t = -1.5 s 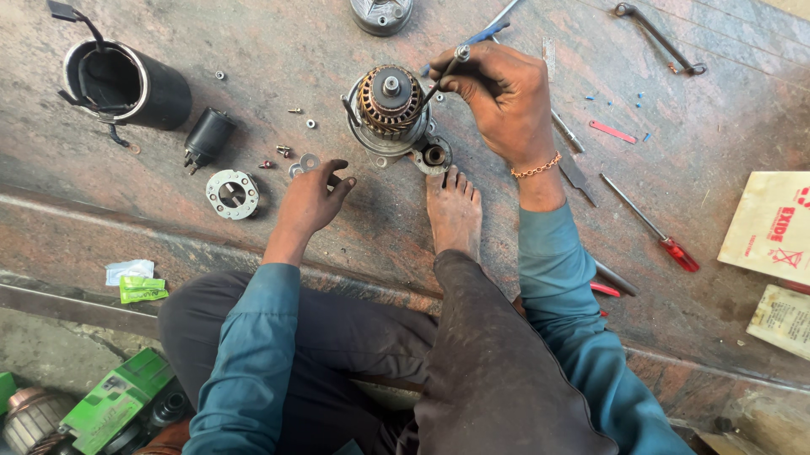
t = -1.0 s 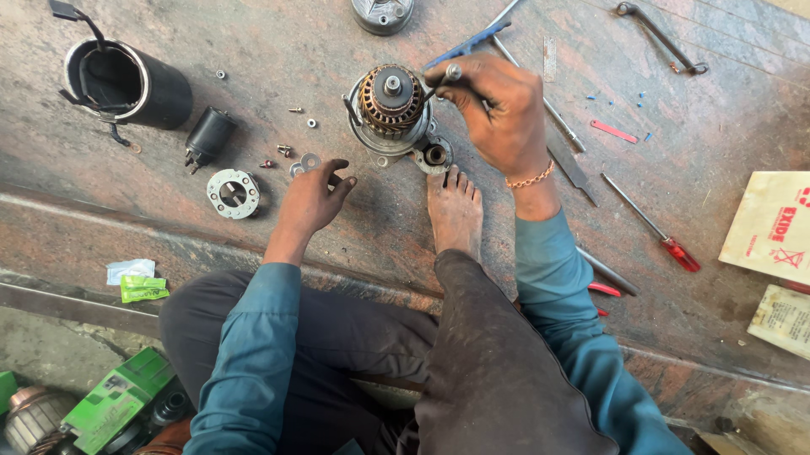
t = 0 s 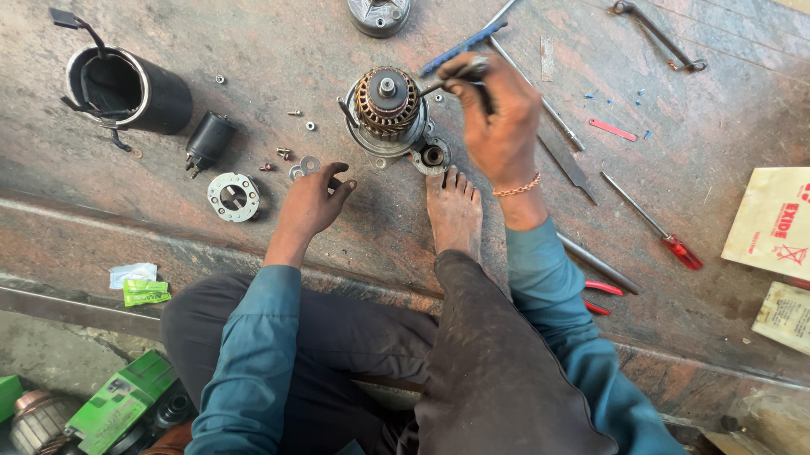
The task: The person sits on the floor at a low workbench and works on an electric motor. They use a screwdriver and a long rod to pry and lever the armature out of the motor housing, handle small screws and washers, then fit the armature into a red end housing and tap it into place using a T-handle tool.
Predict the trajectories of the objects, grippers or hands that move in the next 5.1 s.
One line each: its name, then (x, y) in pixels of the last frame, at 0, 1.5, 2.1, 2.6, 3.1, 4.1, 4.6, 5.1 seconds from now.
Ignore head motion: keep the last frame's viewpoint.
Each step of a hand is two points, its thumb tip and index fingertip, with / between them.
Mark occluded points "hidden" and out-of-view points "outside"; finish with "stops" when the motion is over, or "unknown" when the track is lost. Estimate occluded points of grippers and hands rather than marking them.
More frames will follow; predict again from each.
small steel socket wrench: (449, 78) (477, 81) (462, 211) (474, 207) (461, 213) (555, 169) (582, 124) (598, 142)
left hand: (352, 184)/(344, 166) (360, 191)/(352, 184) (422, 217)/(426, 223) (422, 215)/(426, 224) (426, 219)/(425, 224) (394, 209)/(403, 203) (362, 203)/(362, 187) (364, 199)/(363, 184)
right hand: (451, 74)/(447, 69) (466, 109)/(474, 100) (462, 206)/(455, 202) (498, 202)/(496, 192) (473, 212)/(469, 203) (548, 162)/(572, 138) (590, 134)/(591, 95) (629, 135)/(626, 87)

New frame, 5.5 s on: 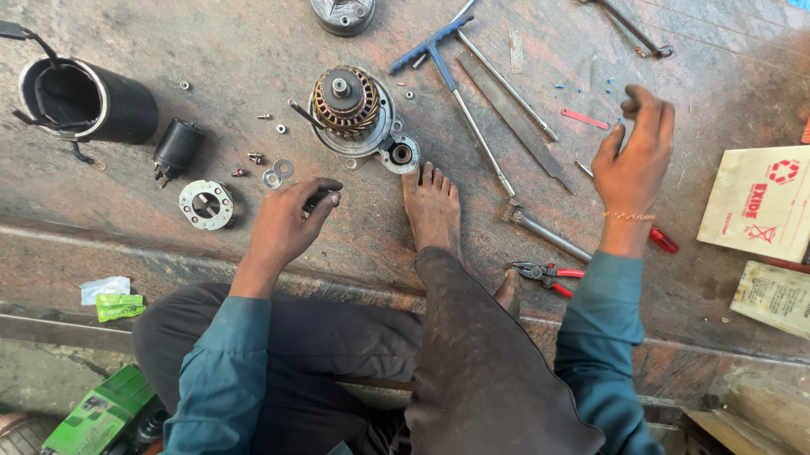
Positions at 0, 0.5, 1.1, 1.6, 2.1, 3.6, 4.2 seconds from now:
small steel socket wrench: (582, 116) (598, 97) stops
left hand: (338, 198)/(337, 184) (344, 187)/(316, 152) (347, 182)/(293, 130) (352, 165)/(323, 134) (356, 165)/(329, 142) (358, 165)/(328, 131) (379, 180)/(317, 75)
right hand: (623, 136)/(631, 97) (433, 234)/(435, 225) (414, 219)/(419, 212) (414, 217)/(420, 210) (415, 214)/(419, 206) (408, 145)/(404, 135) (391, 164)/(402, 129)

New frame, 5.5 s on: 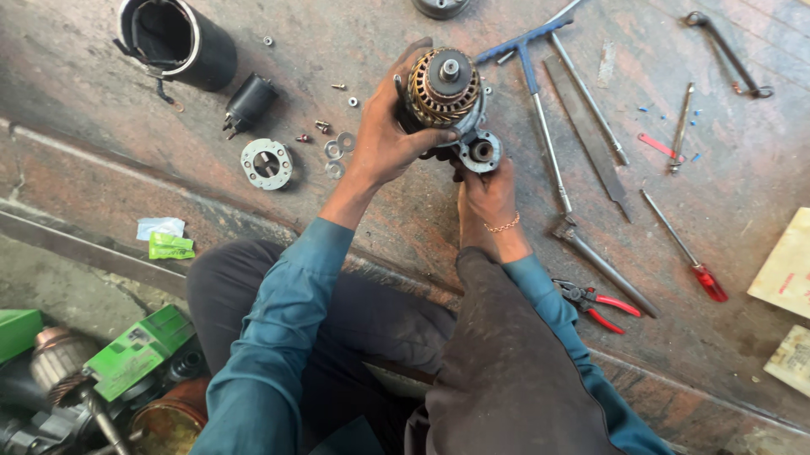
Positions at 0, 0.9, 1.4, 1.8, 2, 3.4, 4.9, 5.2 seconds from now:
armature with red end housing: (445, 99) (399, 202) (420, 179) (425, 176) (429, 179) (436, 181) stops
long thin through bolt: (400, 88) (400, 88) (400, 88) (400, 88) (400, 88) hidden (459, 230) (511, 207)
left hand: (461, 138)/(432, 41) (387, 204)/(390, 188) (405, 184)/(422, 182) (408, 187)/(421, 189) (416, 195)/(421, 199) (445, 221)/(440, 169) (433, 228)/(437, 231) (429, 228)/(414, 198)
right hand: (461, 160)/(466, 132) (436, 217)/(442, 177) (464, 181)/(453, 148) (471, 179)/(462, 152) (470, 184)/(464, 158) (471, 207)/(459, 175) (465, 236)/(467, 220) (514, 202)/(506, 187)

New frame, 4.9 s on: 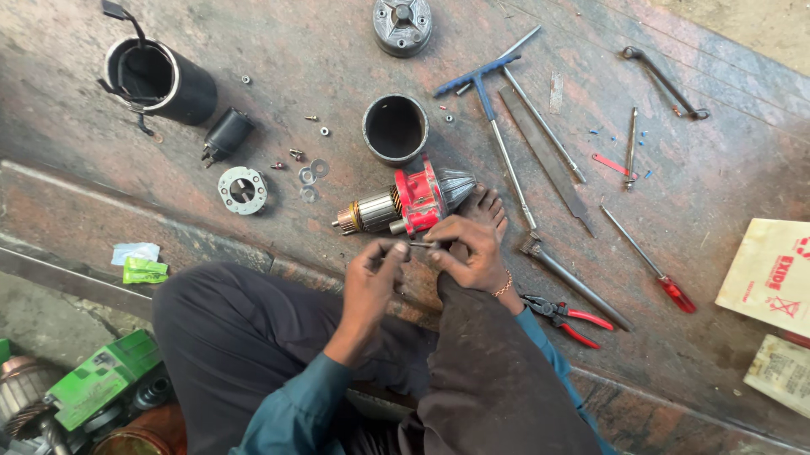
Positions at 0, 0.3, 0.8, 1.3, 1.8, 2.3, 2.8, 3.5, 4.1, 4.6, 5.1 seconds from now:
armature with red end housing: (408, 201) (408, 201) (406, 209) (413, 226) (414, 228) stops
long thin through bolt: (419, 244) (469, 222) (439, 196) (461, 217) (460, 225) (465, 231) (468, 238) (470, 246) (470, 246) (471, 247) (464, 248)
left hand: (402, 247)/(406, 250) (398, 247)/(384, 219) (412, 253)/(407, 234) (422, 279)/(416, 259) (424, 281)/(420, 263) (412, 279)/(414, 263) (423, 284)/(427, 268) (408, 291)/(421, 276) (410, 291)/(419, 276) (407, 288)/(415, 274) (401, 290)/(411, 273)
right hand: (432, 253)/(432, 237) (475, 218)/(468, 205) (435, 195)/(429, 184) (447, 221)/(451, 209) (456, 232)/(456, 223) (458, 238)/(464, 229) (467, 243)/(458, 226) (469, 254)/(463, 237) (475, 254)/(471, 238) (476, 254)/(470, 239) (469, 257)/(461, 241)

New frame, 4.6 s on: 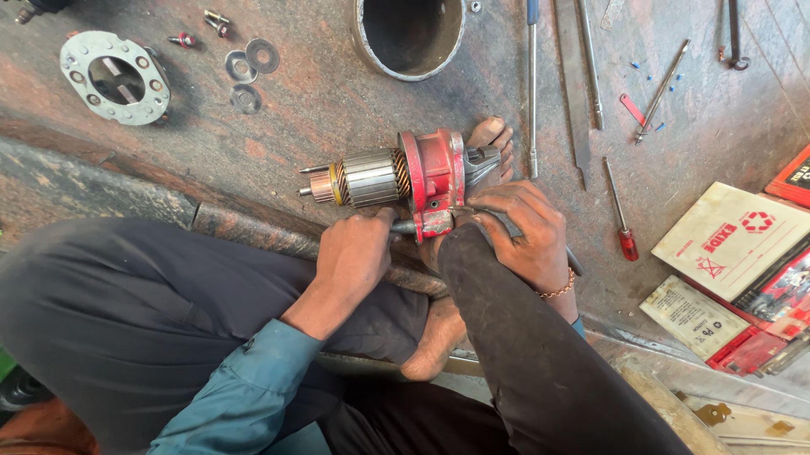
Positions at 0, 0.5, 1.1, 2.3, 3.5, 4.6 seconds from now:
long thin through bolt: (477, 209) (469, 209) (456, 211) hidden hidden hidden
left hand: (381, 236)/(390, 219) (373, 238)/(386, 217) (378, 236)/(388, 216) (377, 236)/(391, 216) (385, 234)/(394, 215) (398, 246)/(396, 204)
right hand: (479, 215)/(479, 200) (470, 218)/(469, 203) (462, 219)/(450, 204) (447, 223)/(449, 204) (464, 222)/(455, 209) (452, 212)/(448, 205)

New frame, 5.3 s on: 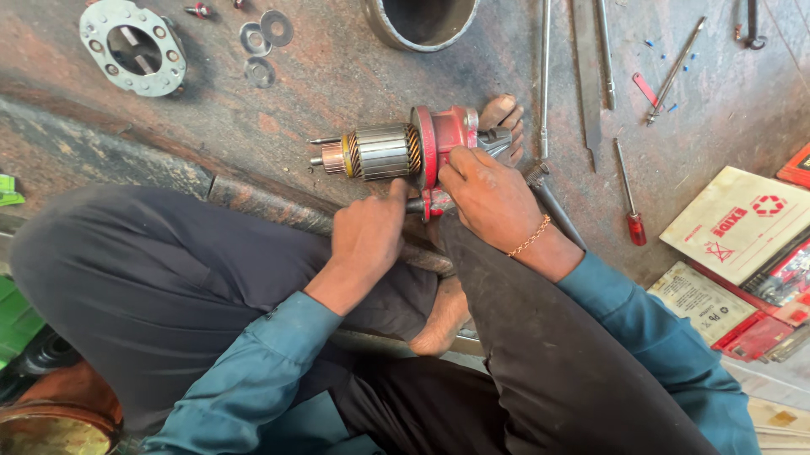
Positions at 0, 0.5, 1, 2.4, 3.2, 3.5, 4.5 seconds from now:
armature with red end housing: (416, 148) (417, 148) (414, 148) (416, 151) (411, 134) (413, 128) (418, 108)
long thin through bolt: hidden hidden hidden (499, 159) (502, 167) (535, 80) (522, 135)
left hand: (386, 218)/(391, 192) (397, 209)/(399, 200) (392, 209)/(396, 193) (420, 195)/(458, 150) (430, 190)/(435, 156) (439, 200)/(444, 132) (419, 143)/(394, 109)
right hand: (457, 191)/(456, 185) (459, 197)/(453, 192) (456, 190)/(453, 185) (491, 164)/(498, 151) (506, 148)/(506, 139) (523, 86)/(523, 71) (541, 127)/(519, 126)

